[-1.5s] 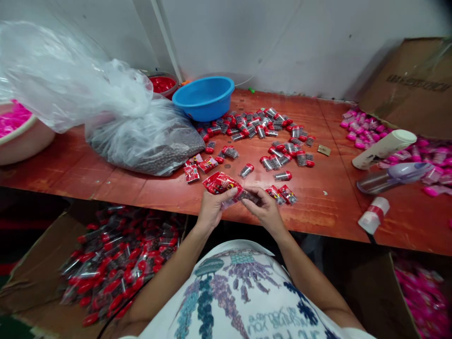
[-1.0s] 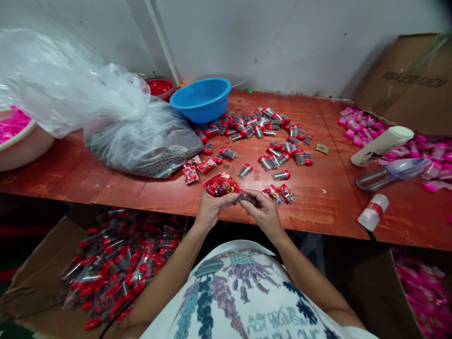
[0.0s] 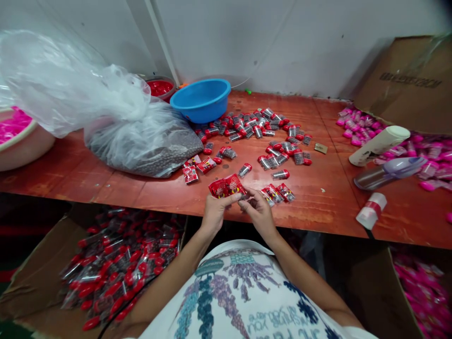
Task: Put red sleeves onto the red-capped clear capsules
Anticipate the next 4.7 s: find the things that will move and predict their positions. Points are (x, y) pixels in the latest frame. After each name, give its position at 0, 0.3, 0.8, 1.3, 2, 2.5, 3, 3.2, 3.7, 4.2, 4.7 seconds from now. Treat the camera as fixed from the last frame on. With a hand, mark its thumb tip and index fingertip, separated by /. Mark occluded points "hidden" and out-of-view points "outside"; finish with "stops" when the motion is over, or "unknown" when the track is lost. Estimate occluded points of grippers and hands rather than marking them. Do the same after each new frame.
bunch of red printed sleeves: (219, 188) (220, 188) (231, 194) (234, 196) (215, 194) (210, 194) (216, 192) (217, 193) (217, 193) (213, 190) (209, 184)
red-capped clear capsule: (239, 189) (243, 192) (249, 196) (267, 195) stops
red-capped clear capsule: (244, 170) (244, 170) (244, 170) (244, 170) (242, 170) (234, 182) (239, 187) (242, 186) (242, 187) (236, 191) (236, 192)
left hand: (242, 195)/(235, 194) (242, 196)/(235, 195) (249, 200)/(244, 199) (244, 197)/(242, 193) (222, 189)/(220, 187) (214, 184)/(215, 184) (222, 185)/(220, 183) (223, 184)/(221, 183) (223, 184)/(221, 183) (222, 181)/(219, 181) (227, 184)/(220, 182)
right hand: (242, 202)/(244, 187) (243, 204)/(245, 185) (246, 205)/(247, 196) (270, 195)/(273, 187) (237, 176)/(236, 171) (237, 188)/(233, 176) (240, 194)/(240, 180) (242, 195)/(243, 180) (242, 194)/(242, 180) (237, 199)/(237, 184) (237, 201)/(237, 185)

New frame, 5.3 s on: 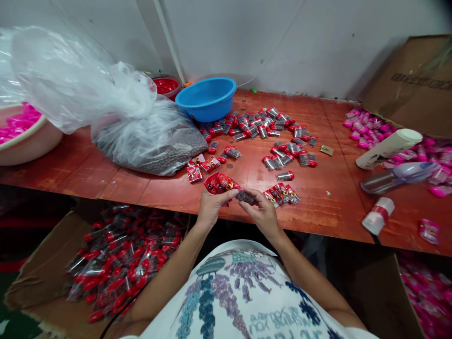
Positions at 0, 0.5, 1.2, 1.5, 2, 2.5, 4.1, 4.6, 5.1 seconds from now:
bunch of red printed sleeves: (219, 184) (219, 184) (223, 185) (224, 186) (229, 185) (234, 187) (227, 192) (222, 191) (218, 188)
red-capped clear capsule: (242, 195) (242, 195) (244, 195) (244, 194) (248, 193) (254, 194) (274, 193) stops
red-capped clear capsule: (285, 176) (285, 176) (285, 176) (285, 176) (285, 176) (285, 176) hidden (247, 188) (240, 193)
left hand: (238, 190)/(232, 187) (238, 191)/(231, 182) (242, 193)/(235, 191) (245, 195)/(239, 194) (247, 191)/(240, 192) (250, 193)/(246, 190) (234, 188)/(231, 186) (229, 183)/(226, 184) (230, 182)/(226, 183)
right hand: (243, 203)/(243, 189) (245, 203)/(243, 192) (243, 203)/(245, 191) (242, 202)/(247, 188) (245, 205)/(248, 185) (252, 206)/(254, 195) unknown

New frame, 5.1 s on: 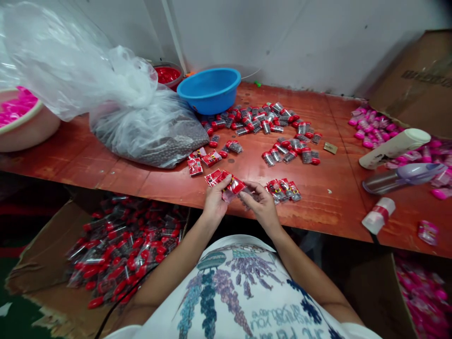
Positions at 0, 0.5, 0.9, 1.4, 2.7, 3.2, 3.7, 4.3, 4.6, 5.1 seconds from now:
bunch of red printed sleeves: (219, 182) (222, 179) (221, 180) (225, 180) (224, 181) (228, 182) (229, 190) (235, 186) (230, 185) (223, 185)
red-capped clear capsule: (242, 187) (247, 188) (248, 187) (247, 187) (247, 189) (249, 190) (257, 189) (269, 189) (276, 189) (276, 189)
red-capped clear capsule: (268, 159) (268, 159) (268, 159) (268, 159) (268, 159) (268, 159) (268, 159) (268, 159) (267, 156) (249, 178)
left hand: (232, 176)/(227, 177) (242, 186)/(234, 181) (240, 186)/(231, 175) (243, 187)/(235, 175) (241, 184)/(237, 180) (245, 188)/(239, 184) (240, 187)/(238, 183) (245, 182)/(239, 179) (236, 180)/(234, 177) (226, 175)/(224, 175)
right hand: (243, 193)/(243, 183) (245, 195)/(244, 184) (246, 195)/(245, 182) (246, 195)/(247, 186) (246, 197)/(249, 181) (243, 199)/(247, 180) (258, 196)/(259, 188) (253, 181)/(246, 172) (265, 158)/(267, 156) (248, 179)/(245, 169)

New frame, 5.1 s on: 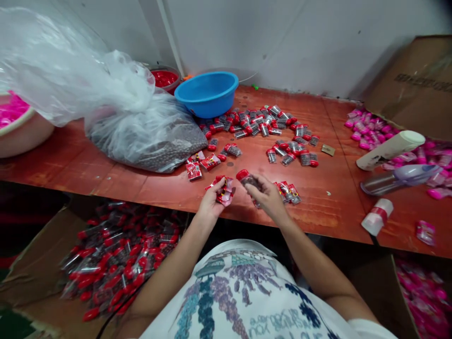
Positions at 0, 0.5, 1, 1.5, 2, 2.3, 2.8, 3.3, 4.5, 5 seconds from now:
bunch of red printed sleeves: (222, 189) (221, 186) (223, 181) (225, 183) (226, 184) (228, 183) (228, 184) (234, 189) (226, 191) (207, 185)
red-capped clear capsule: (249, 182) (242, 191) (245, 190) (250, 192) (248, 192) (246, 191) (248, 191) (250, 194) (268, 189) (268, 189)
left hand: (225, 180)/(223, 179) (227, 179)/(225, 178) (240, 185)/(233, 181) (243, 191)/(234, 173) (246, 191)/(237, 182) (248, 192)/(240, 186) (247, 190)/(243, 188) (250, 194)/(246, 193) (238, 189)/(233, 185) (212, 179)/(209, 176)
right hand: (248, 184)/(244, 174) (241, 196)/(239, 182) (244, 198)/(243, 185) (249, 197)/(248, 187) (248, 198)/(248, 190) (250, 197)/(248, 190) (249, 197)/(252, 190) (250, 199)/(249, 190) (241, 189)/(236, 181) (230, 153)/(230, 148)

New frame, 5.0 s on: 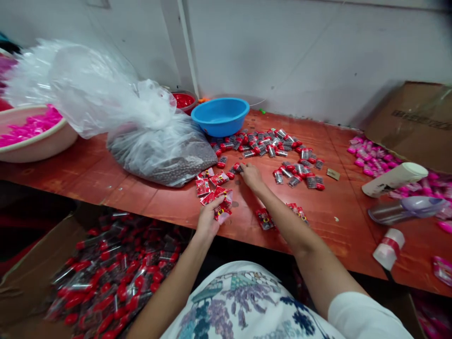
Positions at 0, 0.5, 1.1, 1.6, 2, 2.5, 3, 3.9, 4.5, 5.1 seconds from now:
bunch of red printed sleeves: (219, 202) (224, 202) (231, 202) (235, 201) (236, 200) (239, 201) (235, 202) (248, 214) (241, 205) (232, 202)
red-capped clear capsule: (239, 169) (246, 201) (251, 207) (253, 209) (253, 209) (251, 211) (250, 209) (278, 209) stops
left hand: (225, 197)/(222, 194) (232, 197)/(230, 193) (246, 201)/(239, 197) (250, 206)/(243, 194) (253, 208)/(245, 198) (256, 210)/(247, 208) (251, 208)/(245, 205) (258, 212)/(255, 204) (250, 206)/(245, 201) (239, 201)/(237, 199)
right hand: (241, 171)/(241, 166) (251, 208)/(245, 199) (256, 214)/(251, 202) (260, 216)/(254, 205) (261, 218)/(260, 212) (259, 220)/(259, 213) (259, 217)/(259, 212) (293, 215)/(294, 207) (261, 196)/(256, 190) (265, 187)/(267, 176)

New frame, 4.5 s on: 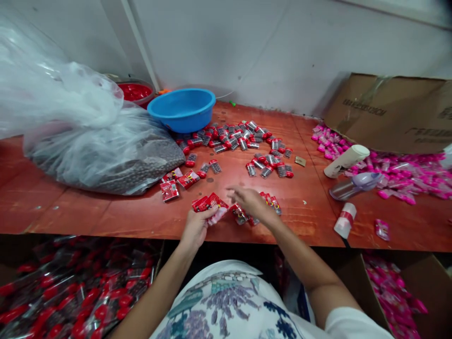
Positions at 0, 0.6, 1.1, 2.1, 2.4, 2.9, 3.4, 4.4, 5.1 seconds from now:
bunch of red printed sleeves: (210, 206) (201, 205) (206, 206) (206, 202) (209, 203) (212, 203) (211, 206) (213, 208) (216, 215)
red-capped clear capsule: (251, 169) (240, 176) (231, 210) (231, 210) (233, 211) (235, 211) (234, 214) (233, 212) (242, 210)
left hand: (220, 206)/(215, 201) (209, 203)/(206, 200) (213, 198)/(210, 197) (225, 206)/(219, 202) (227, 211)/(221, 203) (229, 216)/(222, 204) (231, 215)/(224, 210) (231, 215)/(227, 210) (225, 211)/(222, 207)
right hand: (232, 194)/(227, 187) (236, 183)/(237, 172) (228, 217)/(230, 202) (228, 219)/(229, 202) (230, 219)/(228, 209) (233, 219)/(233, 209) (232, 222)/(230, 213) (237, 222)/(232, 203) (243, 216)/(245, 207)

